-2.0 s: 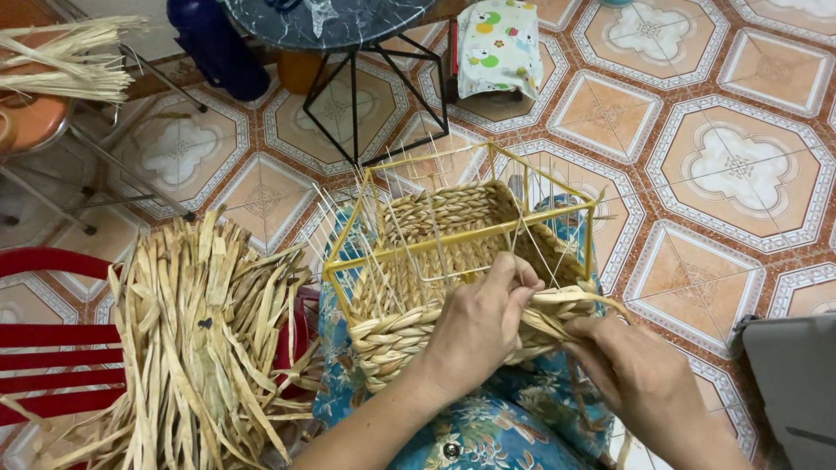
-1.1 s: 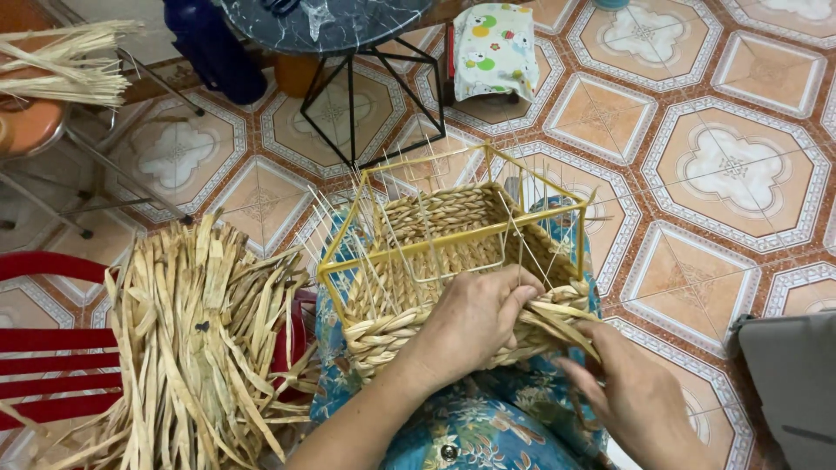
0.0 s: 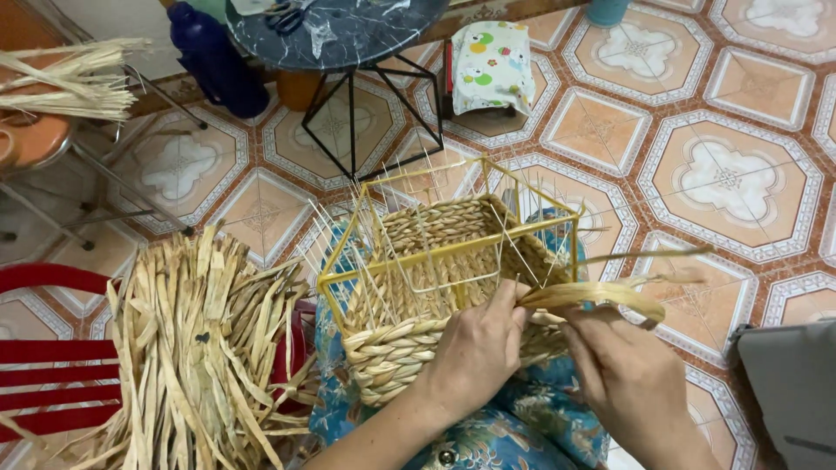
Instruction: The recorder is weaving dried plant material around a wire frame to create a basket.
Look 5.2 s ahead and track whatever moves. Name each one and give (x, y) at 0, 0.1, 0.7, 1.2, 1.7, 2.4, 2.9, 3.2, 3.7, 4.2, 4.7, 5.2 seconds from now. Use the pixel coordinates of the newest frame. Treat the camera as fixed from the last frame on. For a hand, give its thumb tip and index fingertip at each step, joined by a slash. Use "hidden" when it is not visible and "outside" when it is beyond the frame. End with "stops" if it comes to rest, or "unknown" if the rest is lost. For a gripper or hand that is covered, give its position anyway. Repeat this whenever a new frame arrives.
dried plant weaving strands: (588, 295) (590, 299) (597, 301) (578, 315) (563, 315) (567, 322) (615, 294) (614, 267) (584, 307) (588, 301) (597, 312) (596, 275)
left hand: (522, 314)/(521, 297) (520, 315)/(522, 297) (526, 314)/(529, 294) (554, 318)/(554, 299) (541, 314)/(547, 306) (539, 301)/(540, 291) (542, 306)/(539, 295) (545, 288)/(541, 283) (562, 286)/(566, 285) (574, 308)/(563, 278) (575, 308)/(574, 296) (573, 300)/(559, 299)
right hand: (568, 331)/(571, 315) (562, 332)/(564, 324) (604, 315)/(599, 328) (576, 338)/(596, 304) (597, 321)/(601, 303) (579, 364)/(584, 350) (564, 305)/(558, 277) (624, 292)/(608, 286) (611, 303)/(612, 287) (574, 345)/(598, 320) (625, 313)/(601, 288) (614, 290)/(597, 278)

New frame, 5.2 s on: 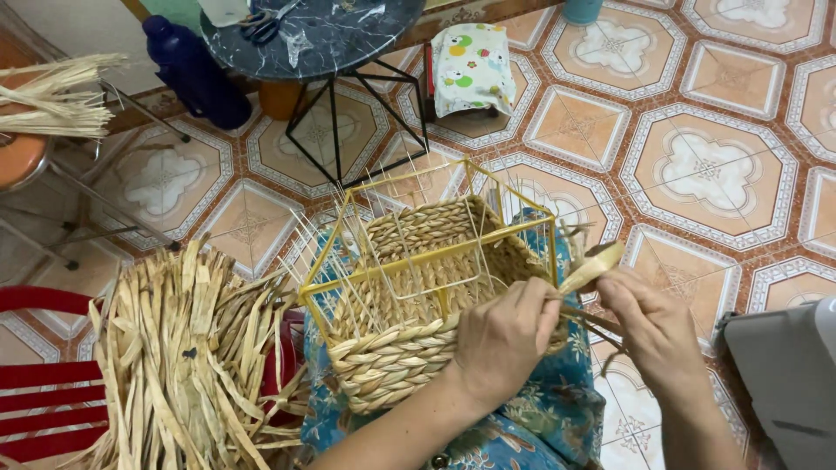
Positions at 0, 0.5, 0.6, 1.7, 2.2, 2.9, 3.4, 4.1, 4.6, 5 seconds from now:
dried plant weaving strands: (581, 275) (572, 243) (576, 241) (582, 258) (593, 246) (589, 321) (515, 284) (513, 303) (520, 319) (540, 334)
left hand: (558, 301)/(545, 301) (547, 285)/(535, 289) (553, 288)/(541, 287) (459, 292)/(470, 274) (571, 301)/(596, 270) (569, 285)/(574, 270) (564, 278)/(561, 276) (537, 293)/(545, 264) (534, 261)/(534, 254) (543, 267)/(529, 255)
right hand: (600, 290)/(584, 279) (566, 267)/(548, 257) (563, 271)/(546, 255) (610, 208)/(600, 217) (625, 208)/(606, 218) (611, 292)/(600, 267) (580, 296)/(573, 299) (554, 266)/(566, 258) (556, 264)/(561, 234) (563, 281)/(556, 242)

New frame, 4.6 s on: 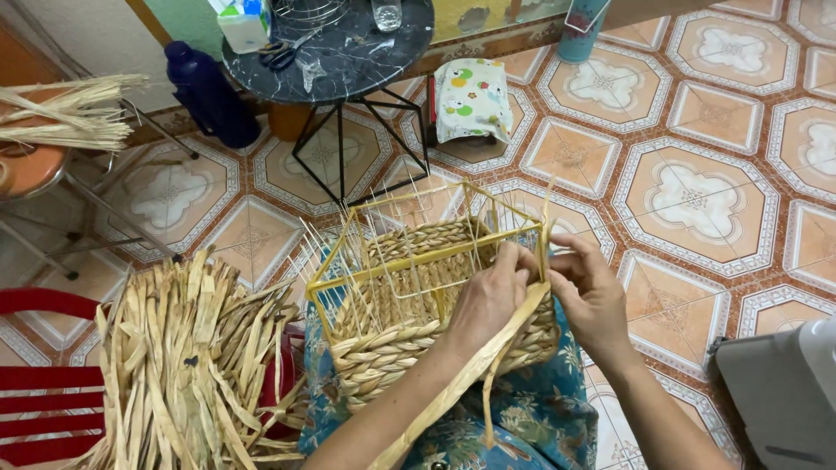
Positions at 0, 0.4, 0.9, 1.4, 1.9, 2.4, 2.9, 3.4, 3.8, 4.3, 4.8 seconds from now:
dried plant weaving strands: (512, 326) (532, 341) (523, 343) (511, 345) (496, 304) (505, 291) (512, 319) (507, 308) (501, 311) (514, 307) (479, 279)
left hand: (525, 270)/(525, 264) (534, 276)/(521, 264) (514, 320)/(510, 289) (489, 412)/(484, 403) (522, 305)/(536, 291) (538, 305)/(534, 287) (502, 323)/(504, 282) (544, 369)/(507, 297) (492, 320)/(480, 314) (504, 324)/(498, 314) (440, 259)/(495, 278)
right hand: (546, 275)/(551, 246) (552, 292)/(546, 254) (552, 306)/(547, 276) (528, 306)/(519, 283) (541, 291)/(538, 277) (551, 286)/(541, 276) (527, 305)/(516, 281) (535, 293)/(534, 269) (524, 322)/(513, 286) (537, 306)/(520, 278) (524, 300)/(518, 288)

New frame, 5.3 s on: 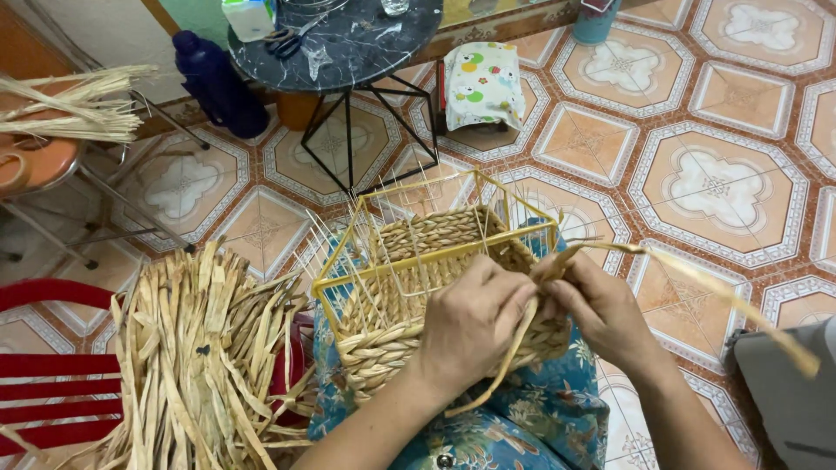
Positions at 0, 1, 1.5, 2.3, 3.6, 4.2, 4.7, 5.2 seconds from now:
dried plant weaving strands: (555, 265) (492, 309) (488, 313) (433, 290) (402, 313) (469, 318) (461, 319) (448, 273)
left hand: (531, 297)/(527, 289) (497, 329)/(476, 311) (480, 331)/(474, 315) (475, 327)/(474, 301) (497, 340)/(493, 304) (464, 328)/(459, 318) (444, 336)/(444, 322) (476, 319)/(485, 328)
right hand: (548, 286)/(537, 274) (523, 285)/(524, 278) (514, 326)/(502, 289) (504, 315)/(497, 281) (505, 297)/(490, 281) (506, 296)/(508, 291) (512, 315)/(499, 291) (502, 308)/(500, 292)

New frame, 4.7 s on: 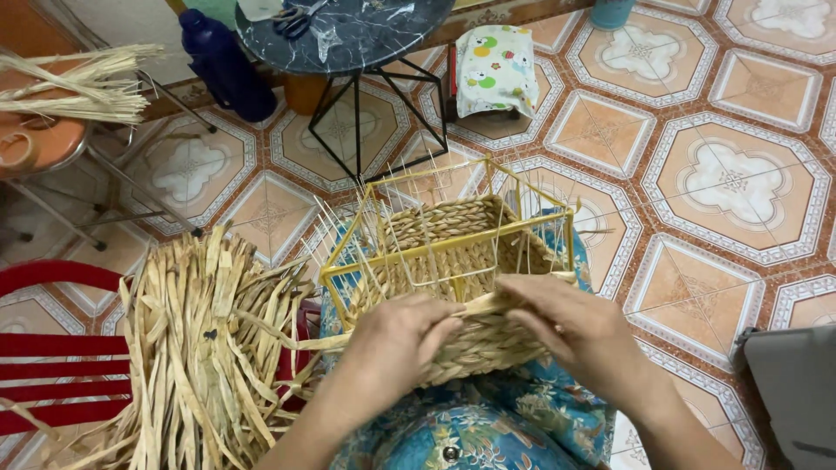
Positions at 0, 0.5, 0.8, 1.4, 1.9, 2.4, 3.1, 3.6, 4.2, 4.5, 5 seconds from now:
dried plant weaving strands: (473, 307) (460, 260) (460, 276) (448, 293) (442, 294) (457, 311) (422, 270) (506, 277) (518, 293) (430, 312) (510, 294)
left hand: (455, 324)/(454, 310) (489, 308)/(497, 317) (493, 297)/(490, 288) (466, 310)/(458, 298) (479, 331)/(468, 319) (451, 343)/(458, 299) (469, 332)/(456, 313) (451, 312)/(450, 286) (450, 295)/(447, 289) (457, 298)/(448, 291) (436, 304)/(436, 301)
right hand: (525, 305)/(513, 279) (515, 297)/(513, 281) (518, 294)/(514, 282) (500, 295)/(491, 279) (485, 294)/(492, 277) (531, 284)/(517, 267) (485, 298)/(488, 280) (489, 321)/(469, 287) (501, 290)/(504, 250) (477, 302)/(474, 273) (481, 294)/(483, 279)

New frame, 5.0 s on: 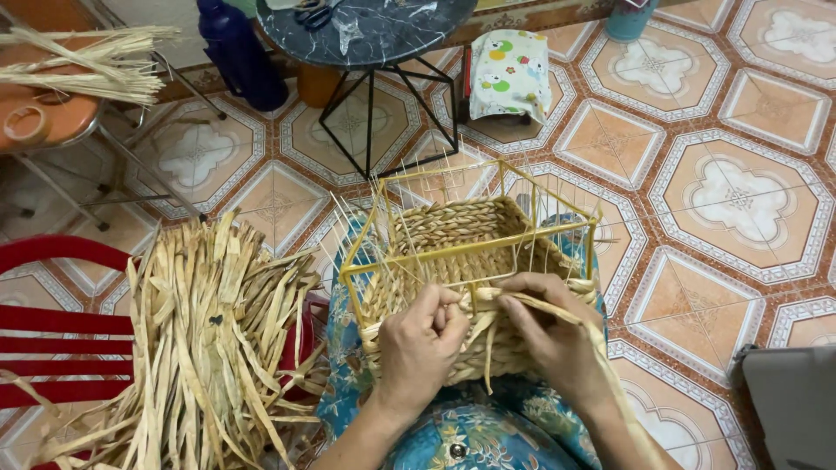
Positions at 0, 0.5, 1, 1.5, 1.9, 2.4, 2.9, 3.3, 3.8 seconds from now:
dried plant weaving strands: (529, 302) (534, 302) (548, 295) (493, 308) (442, 321) (399, 329) (384, 336) (372, 349) (386, 336)
left hand: (453, 307)/(454, 305) (471, 314)/(455, 318) (475, 318)/(459, 304) (451, 333)/(436, 311) (417, 342)/(412, 327) (325, 357)/(319, 353) (450, 370)/(425, 342) (460, 327)/(454, 324) (454, 369)/(441, 343)
right hand: (500, 299)/(504, 285) (507, 296)/(514, 284) (686, 288)/(653, 277) (586, 293)/(589, 277) (588, 290)/(586, 278) (592, 290)/(593, 277) (599, 294)/(608, 274) (519, 327)/(510, 301) (478, 317)/(467, 297)

